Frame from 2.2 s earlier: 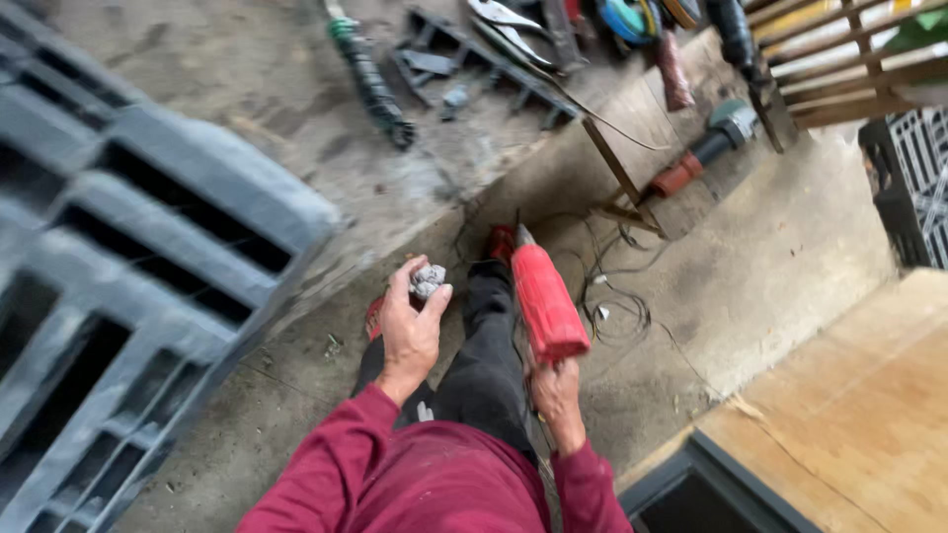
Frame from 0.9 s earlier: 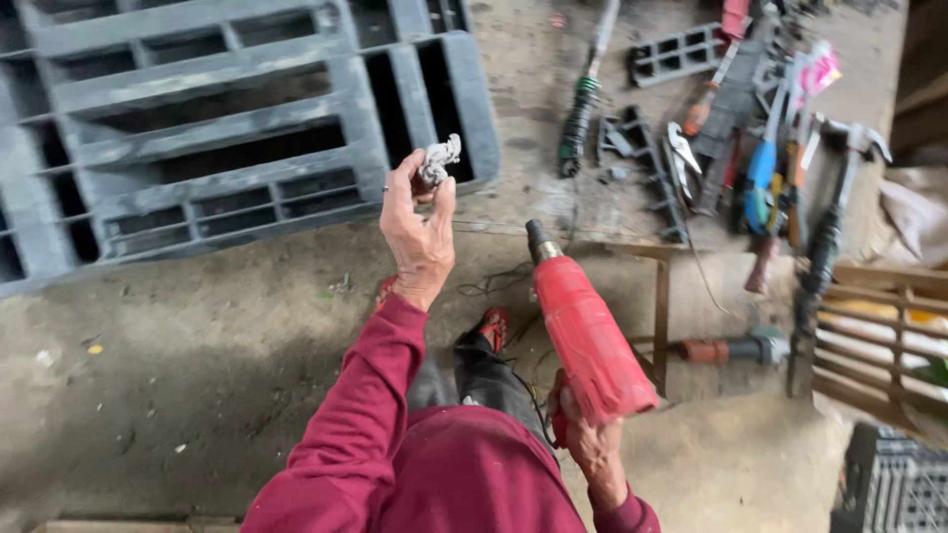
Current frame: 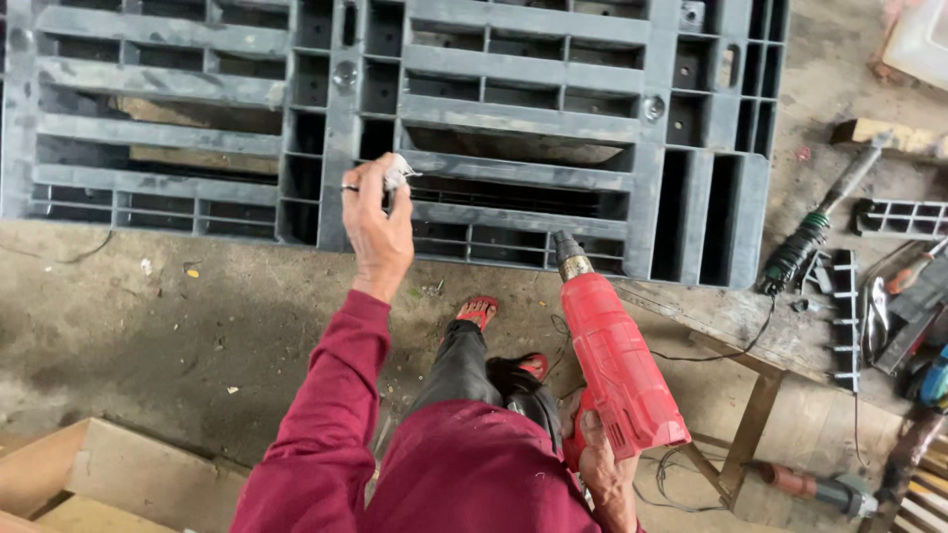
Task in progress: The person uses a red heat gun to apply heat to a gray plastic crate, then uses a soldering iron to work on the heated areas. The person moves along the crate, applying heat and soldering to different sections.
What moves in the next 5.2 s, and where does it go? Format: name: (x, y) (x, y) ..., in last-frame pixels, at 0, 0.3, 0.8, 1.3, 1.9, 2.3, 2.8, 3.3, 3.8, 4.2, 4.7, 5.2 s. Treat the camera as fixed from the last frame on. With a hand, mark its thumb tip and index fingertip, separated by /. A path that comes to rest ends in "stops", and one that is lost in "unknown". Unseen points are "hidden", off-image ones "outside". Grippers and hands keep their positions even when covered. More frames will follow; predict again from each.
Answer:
red heat gun: (616, 360) (584, 344) (550, 352) (511, 355) (496, 312) (475, 306) (466, 326) (454, 303) (439, 302) (437, 296) (443, 306) (441, 296)
crumpled whitish rag: (396, 172) (346, 117) (358, 105) stops
left hand: (401, 185)/(391, 158) (349, 132)/(330, 103) (308, 120)/(290, 90) (430, 337)/(422, 321) (409, 239)/(420, 190) (405, 275)/(412, 234) (488, 369)/(491, 347) (482, 345)/(482, 343) (466, 341)/(467, 341) (464, 334)/(465, 348) (468, 348)/(467, 350) (469, 335)/(471, 342)
right hand: (588, 409)/(573, 414) (558, 398)/(551, 405) (535, 408)/(531, 407) (513, 410)/(515, 371) (490, 366)/(491, 355) (466, 355)/(471, 341) (468, 390)/(489, 347) (526, 411)/(543, 372) (566, 368)/(583, 332) (553, 330)/(567, 299) (510, 265)/(499, 218) (521, 224)/(485, 184)

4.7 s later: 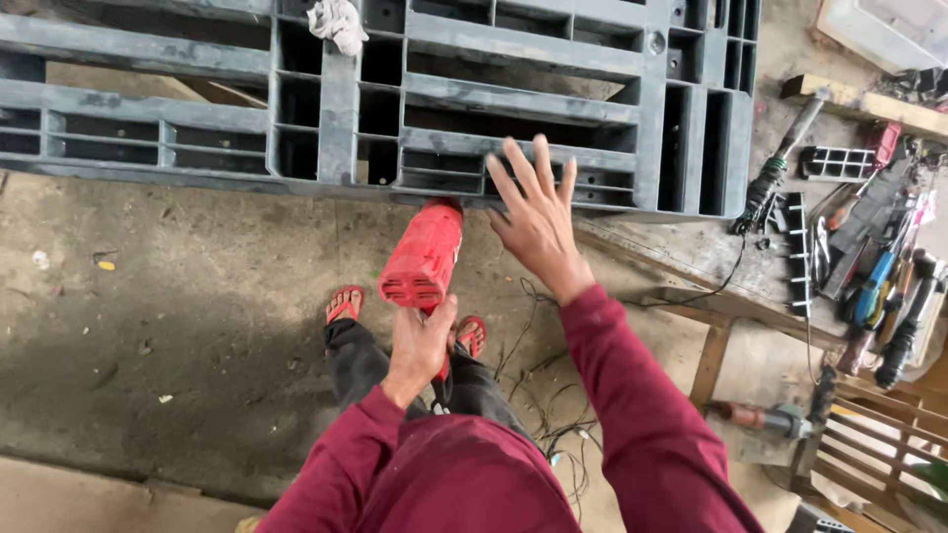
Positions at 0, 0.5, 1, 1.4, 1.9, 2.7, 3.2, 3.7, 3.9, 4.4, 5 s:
red heat gun: (422, 258) (421, 247) (415, 243) (414, 242) (420, 245) (438, 254) (458, 269) (470, 280) stops
left hand: (449, 300)/(447, 304) (451, 286)/(451, 296) (452, 280)/(450, 287) (452, 277)/(453, 284) (454, 283)/(456, 291) (466, 297)/(458, 311) (473, 319)/(463, 306) (471, 334)/(445, 317) (472, 335)/(445, 319) (469, 338)/(441, 319) (466, 336)/(438, 315)
right hand: (495, 211)/(489, 157) (503, 173)/(472, 125) (501, 177)/(467, 124) (498, 185)/(466, 127) (488, 192)/(468, 131) stops

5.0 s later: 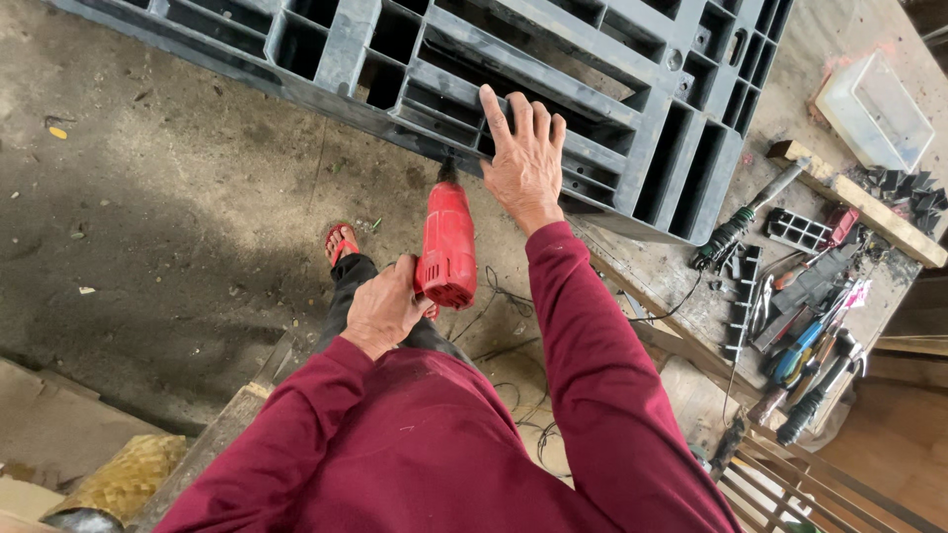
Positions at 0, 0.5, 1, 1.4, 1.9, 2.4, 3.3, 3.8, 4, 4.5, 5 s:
red heat gun: (449, 243) (447, 243) (447, 242) (447, 240) (449, 236) (461, 232) (451, 236) (437, 226) stops
left hand: (434, 298)/(410, 271) (433, 298)/(408, 273) (434, 297)/(412, 271) (435, 290)/(413, 270) (440, 289)/(420, 264) (450, 281)/(427, 262) (443, 284)/(420, 271) (438, 277)/(428, 258) (444, 274)/(427, 258) (437, 278)/(428, 272) (439, 278)/(429, 266)

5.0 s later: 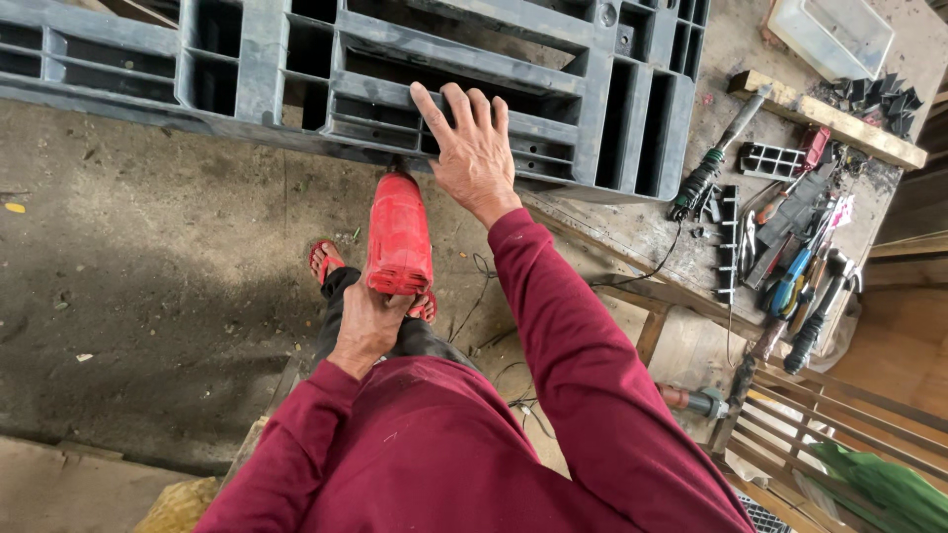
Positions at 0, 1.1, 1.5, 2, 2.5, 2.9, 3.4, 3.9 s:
red heat gun: (398, 234) (387, 221) (386, 219) (383, 217) (382, 219) (365, 215) (365, 204) (368, 202)
left hand: (414, 284)/(402, 274) (405, 275)/(399, 279) (403, 274)/(402, 271) (404, 272)/(398, 274) (401, 274)/(396, 273) (393, 261)/(393, 276) (396, 248)/(396, 263) (398, 245)/(399, 264)

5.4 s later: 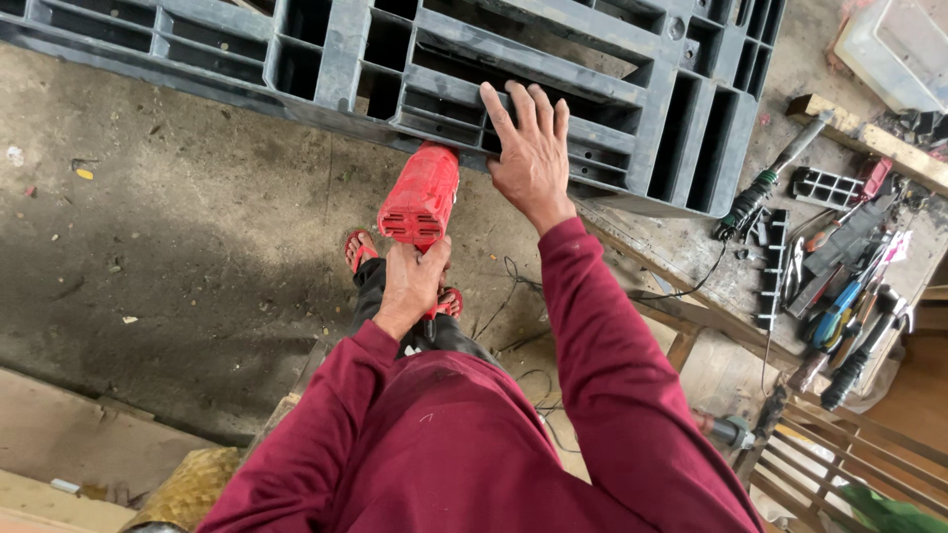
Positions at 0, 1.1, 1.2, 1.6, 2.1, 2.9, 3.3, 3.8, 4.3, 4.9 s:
red heat gun: (419, 198) (430, 190) (432, 188) (436, 177) (433, 167) (438, 179) (441, 147) (446, 138) (445, 144) (451, 152)
left hand: (445, 240)/(444, 263) (375, 159)/(380, 144) (396, 129)/(404, 110) (488, 78)/(512, 47) (502, 74)/(523, 37) (503, 72)/(528, 27) (507, 62)/(529, 30) (507, 56)/(532, 28) (507, 53)/(532, 25) (506, 60)/(530, 29)
right hand: (494, 158)/(487, 86) (427, 255)/(450, 208) (425, 252)/(447, 209) (419, 244)/(449, 196) (402, 231)/(443, 193) (404, 236)/(434, 204) (410, 212)/(452, 171) (414, 206)/(461, 165) (409, 214)/(457, 176) (416, 210)/(456, 176)

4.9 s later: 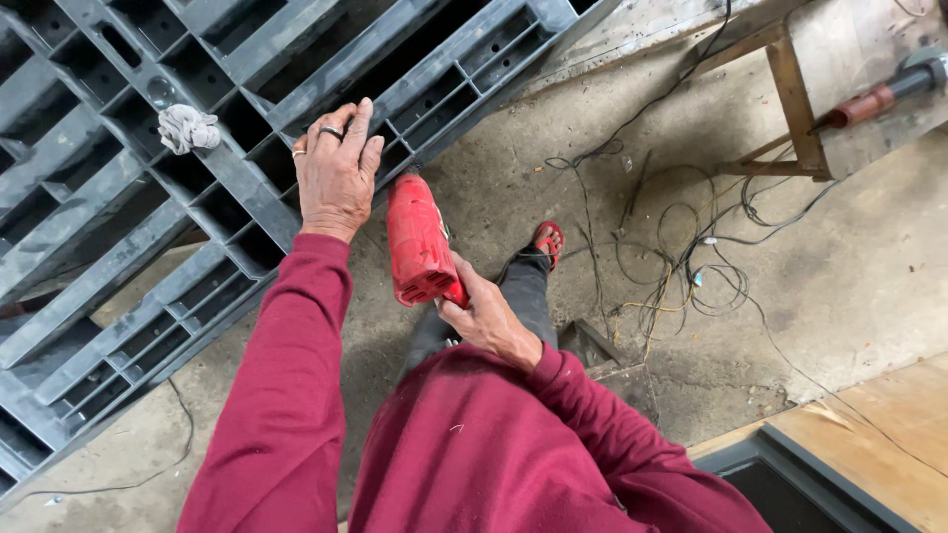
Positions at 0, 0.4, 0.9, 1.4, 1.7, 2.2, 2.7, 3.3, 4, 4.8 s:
red heat gun: (419, 240) (426, 248) (426, 256) (426, 253) (436, 259) (444, 258) (448, 262) (454, 267) stops
left hand: (380, 141)/(368, 103) (380, 147)/(370, 110) (375, 153)/(351, 135) (377, 158)/(352, 141) (376, 158)/(350, 141) (374, 154)/(349, 137) (373, 153)/(348, 134) (373, 151)/(347, 132) (382, 158)/(357, 142) (379, 151)/(351, 136)
right hand: (440, 302)/(440, 248) (454, 303)/(448, 251) (477, 301)/(449, 250) (479, 293)/(449, 245) (487, 300)/(459, 252) (494, 299)/(470, 251) (498, 299)/(472, 255) (507, 301)/(481, 255) stops

